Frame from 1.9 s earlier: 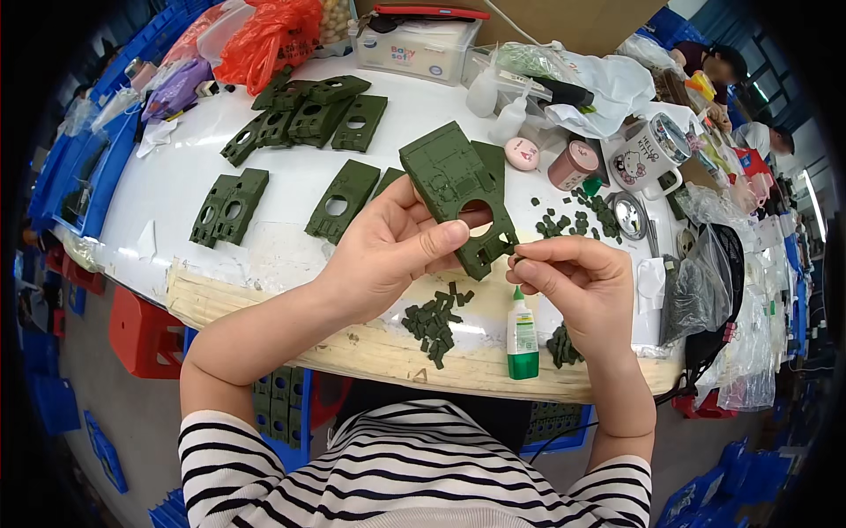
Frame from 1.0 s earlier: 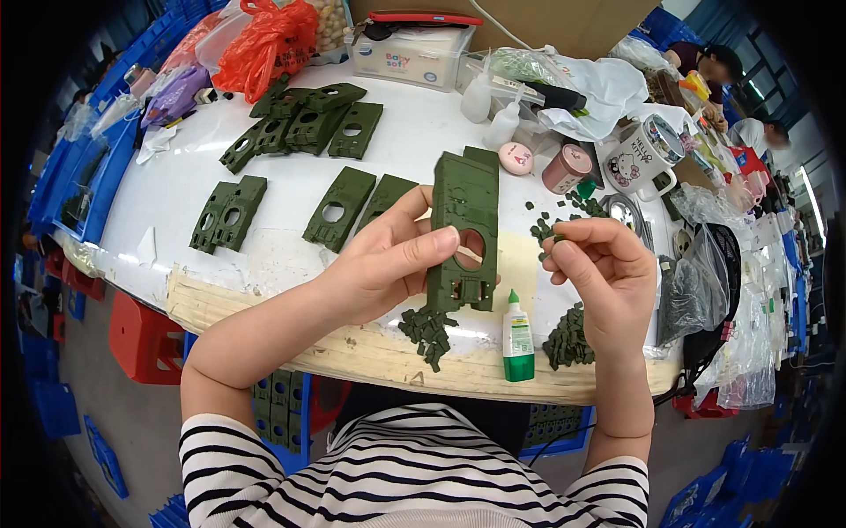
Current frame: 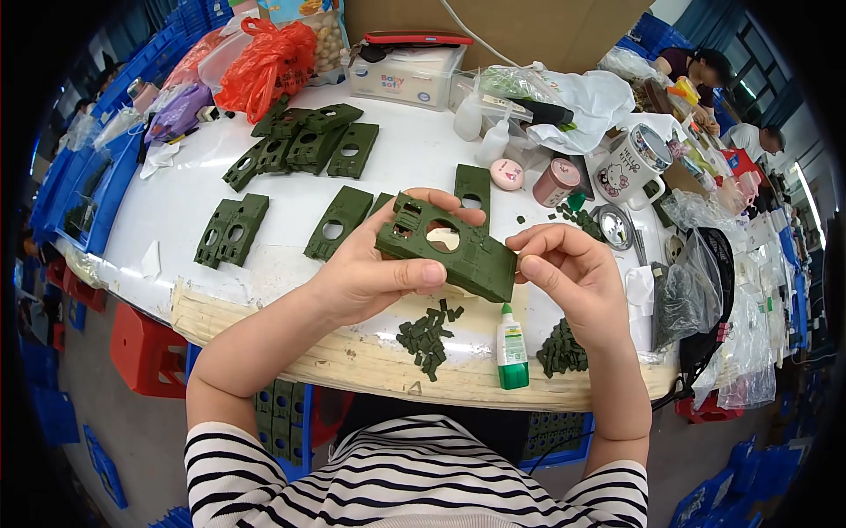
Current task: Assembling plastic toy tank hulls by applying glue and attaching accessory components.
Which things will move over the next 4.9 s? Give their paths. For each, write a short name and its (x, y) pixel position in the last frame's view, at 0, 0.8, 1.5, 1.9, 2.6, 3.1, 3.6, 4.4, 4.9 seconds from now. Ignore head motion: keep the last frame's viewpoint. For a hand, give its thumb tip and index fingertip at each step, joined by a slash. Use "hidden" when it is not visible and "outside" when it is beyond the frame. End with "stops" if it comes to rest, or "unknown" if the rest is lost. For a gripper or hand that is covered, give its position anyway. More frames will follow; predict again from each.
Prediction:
green plastic tank hull: (447, 248) (465, 286) (484, 312) (483, 311) (481, 309) (479, 311) (485, 322) (461, 324) (465, 324)
small green hatch piece: hidden (531, 260) (484, 290) (481, 291) (480, 291) (478, 293) hidden hidden hidden
left hand: (445, 269)/(454, 191) (462, 291)/(483, 225) (484, 333)/(502, 263) (486, 335)/(504, 265) (482, 335)/(502, 254) (480, 339)/(500, 256) (478, 340)/(504, 266) (460, 286)/(496, 274) (471, 296)/(497, 264)
right hand: (526, 266)/(522, 258) (539, 260)/(528, 244) (495, 303)/(500, 295) (490, 303)/(496, 298) (490, 302)/(497, 296) (488, 305)/(499, 303) (506, 296)/(522, 293) (512, 345)/(497, 265) (508, 303)/(497, 262)

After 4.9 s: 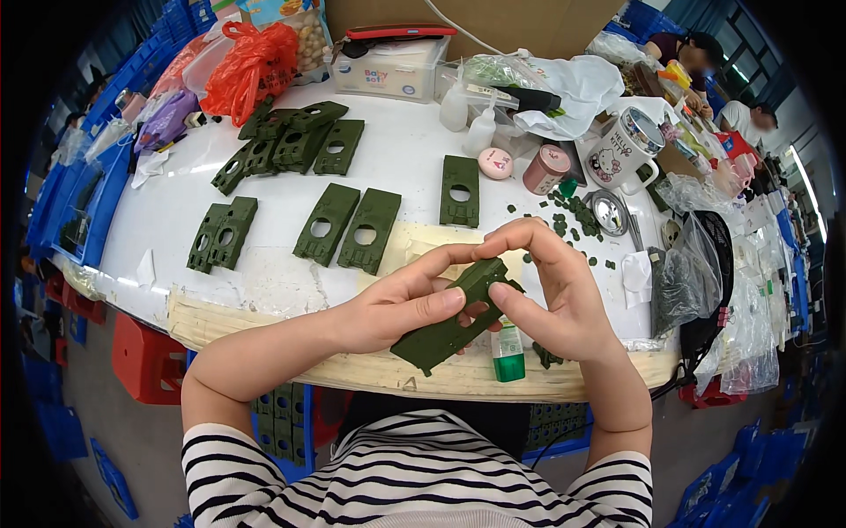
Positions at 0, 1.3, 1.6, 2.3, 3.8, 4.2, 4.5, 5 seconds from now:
green plastic tank hull: (456, 317) (430, 254) (426, 249) (421, 232) (439, 248) stops
small green cover piece: hidden hidden (556, 308) (517, 254) (486, 293) stops
left hand: (459, 288)/(488, 255) (455, 293)/(464, 221) (454, 286)/(462, 214) (447, 271)/(450, 200) (459, 286)/(470, 226) (461, 289)/(472, 228) (463, 295)/(471, 231) (462, 297)/(474, 232)
right hand: (499, 294)/(486, 252) (561, 314)/(570, 305) (562, 308)/(571, 307) (520, 265)/(522, 251) (499, 304)/(503, 294) stops

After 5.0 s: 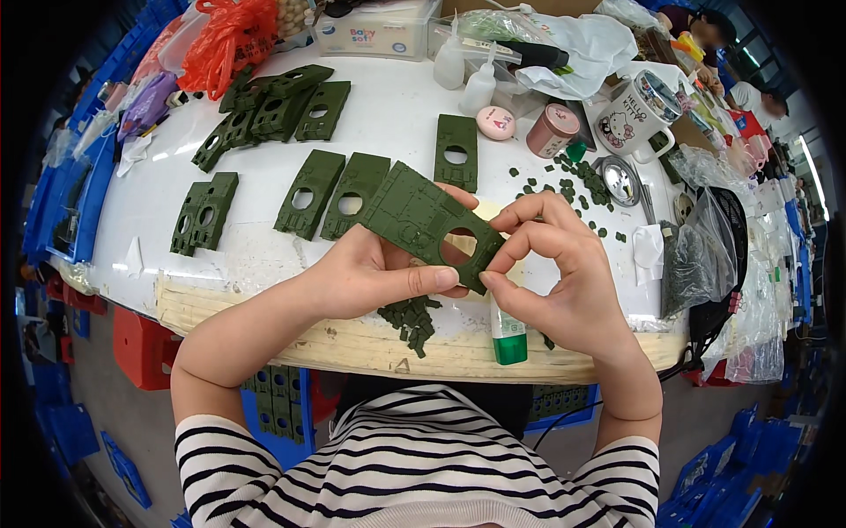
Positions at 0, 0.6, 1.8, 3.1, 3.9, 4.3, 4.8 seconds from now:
green plastic tank hull: (431, 224) (422, 212) (428, 222) (437, 229) (446, 234) (435, 232) (422, 209)
left hand: (456, 275)/(470, 199) (446, 260)/(455, 178) (422, 263)/(470, 201) (440, 259)/(477, 218) (452, 267)/(477, 237) (441, 271)/(478, 215) (435, 259)/(468, 177)
right hand: (496, 279)/(508, 272) (489, 281)/(494, 252) (495, 298)/(503, 255) (473, 304)/(471, 286) (474, 307)/(466, 295) (483, 303)/(479, 283) (494, 293)/(488, 270)

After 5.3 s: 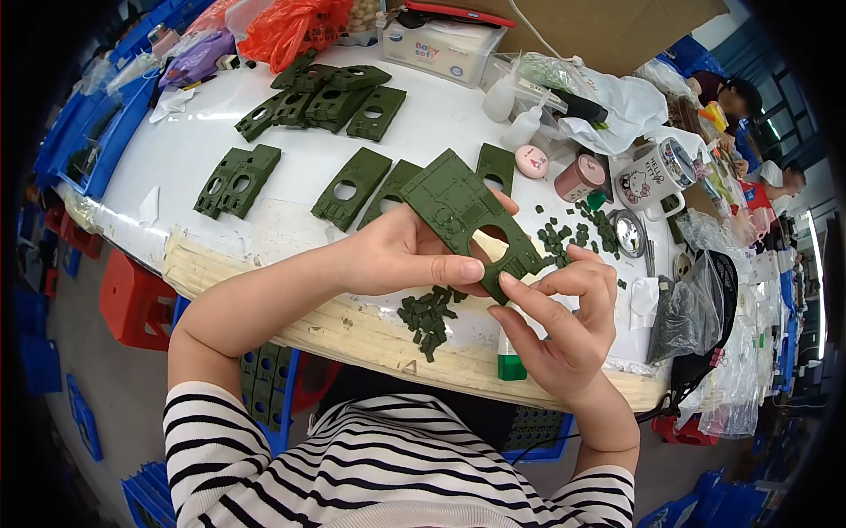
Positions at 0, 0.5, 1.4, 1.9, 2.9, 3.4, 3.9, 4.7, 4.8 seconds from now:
green plastic tank hull: (472, 224) (473, 225) (480, 231) (514, 237) (268, 190) (306, 182) stops
green plastic tank hull: (250, 181) (250, 181) (250, 181) (250, 181) hidden hidden (256, 177) (505, 180) (539, 212)
left hand: (482, 269)/(507, 203) (487, 268)/(507, 208) (479, 287)/(508, 199) (486, 250)/(495, 165) (288, 195)/(275, 131) (323, 187)/(307, 145) (255, 178)/(234, 171) (470, 218)/(506, 105) (493, 244)/(533, 137)
right hand: (499, 309)/(504, 284) (502, 306)/(503, 283) (512, 302)/(548, 244) (544, 297)/(582, 247) (470, 345)/(504, 306) (485, 329)/(507, 303) (490, 325)/(512, 299) (606, 250)/(611, 244) (598, 255)/(602, 248)

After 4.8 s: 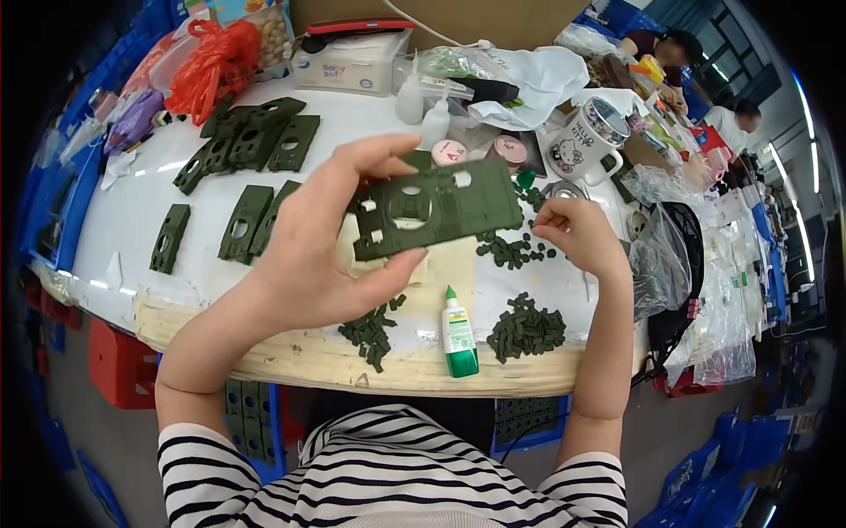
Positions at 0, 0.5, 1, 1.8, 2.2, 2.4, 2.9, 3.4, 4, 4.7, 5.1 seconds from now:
green plastic tank hull: (436, 209) (424, 240) (426, 247) (432, 266) (431, 266) (430, 267) (431, 267) (431, 270) (430, 267) (418, 283) (359, 194)
small round green hatch: hidden (527, 231) (506, 226) (463, 249) (462, 250) (461, 251) (462, 249) (461, 250) hidden hidden hidden
left hand: (401, 250)/(409, 137) (395, 279)/(407, 207) (403, 285)/(417, 219) (408, 302)/(429, 240) (408, 302)/(431, 242) (407, 303)/(430, 243) (405, 303)/(429, 245) (408, 305)/(429, 247) (413, 300)/(429, 242) (410, 293)/(433, 262) (357, 188)/(383, 169)
right hand: (541, 234)/(543, 226) (530, 229)/(535, 225) (510, 229)/(508, 221) (469, 261)/(473, 253) (467, 258)/(473, 253) (468, 258)/(474, 252) (468, 258)/(479, 251) (467, 259)/(482, 255) (488, 246)/(496, 224) (493, 241)/(503, 202) (406, 354)/(396, 347)

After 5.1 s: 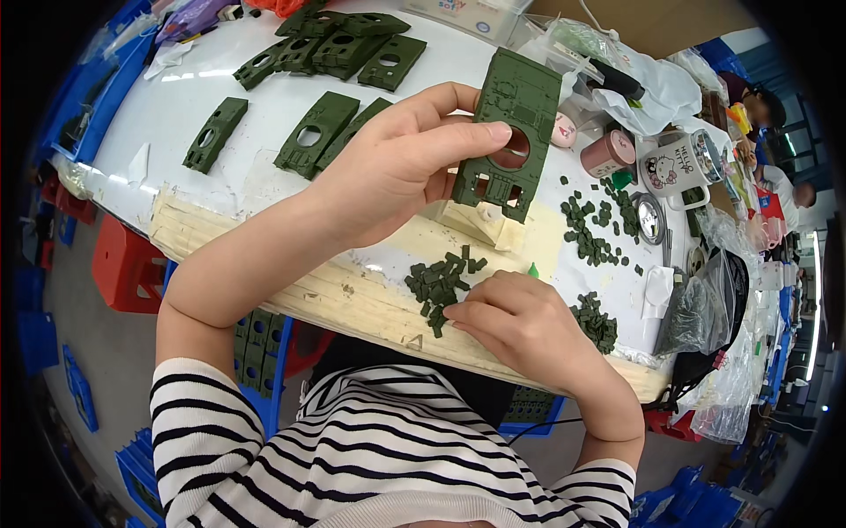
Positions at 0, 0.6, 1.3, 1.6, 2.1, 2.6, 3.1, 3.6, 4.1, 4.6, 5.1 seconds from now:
green plastic tank hull: (508, 136) (506, 146) (504, 145) (506, 142) (504, 142) (497, 126) (491, 121) (505, 154) (516, 165) (520, 181) (520, 247)
small green rectangular piece: hidden hidden hidden hidden hidden hidden (542, 255) (564, 246) (570, 247) (572, 248) (585, 269)
left hand: (494, 128)/(516, 118) (497, 140)/(512, 134) (494, 142)/(506, 132) (495, 146)/(503, 134) (493, 143)/(496, 119) (494, 131)/(497, 69) (476, 118)/(496, 98) (490, 153)/(514, 134) (503, 176)/(528, 145) (511, 182)/(538, 161) (522, 227)/(533, 207)
right hand: (468, 324)/(462, 314) (470, 322)/(460, 311) (478, 320)/(474, 311) (469, 322)/(469, 313) (477, 317)/(473, 309) (465, 316)/(469, 309) (543, 264)/(532, 240) (568, 250)/(560, 245) (574, 252)/(567, 248) (578, 256)/(572, 251) (589, 273)/(587, 265)

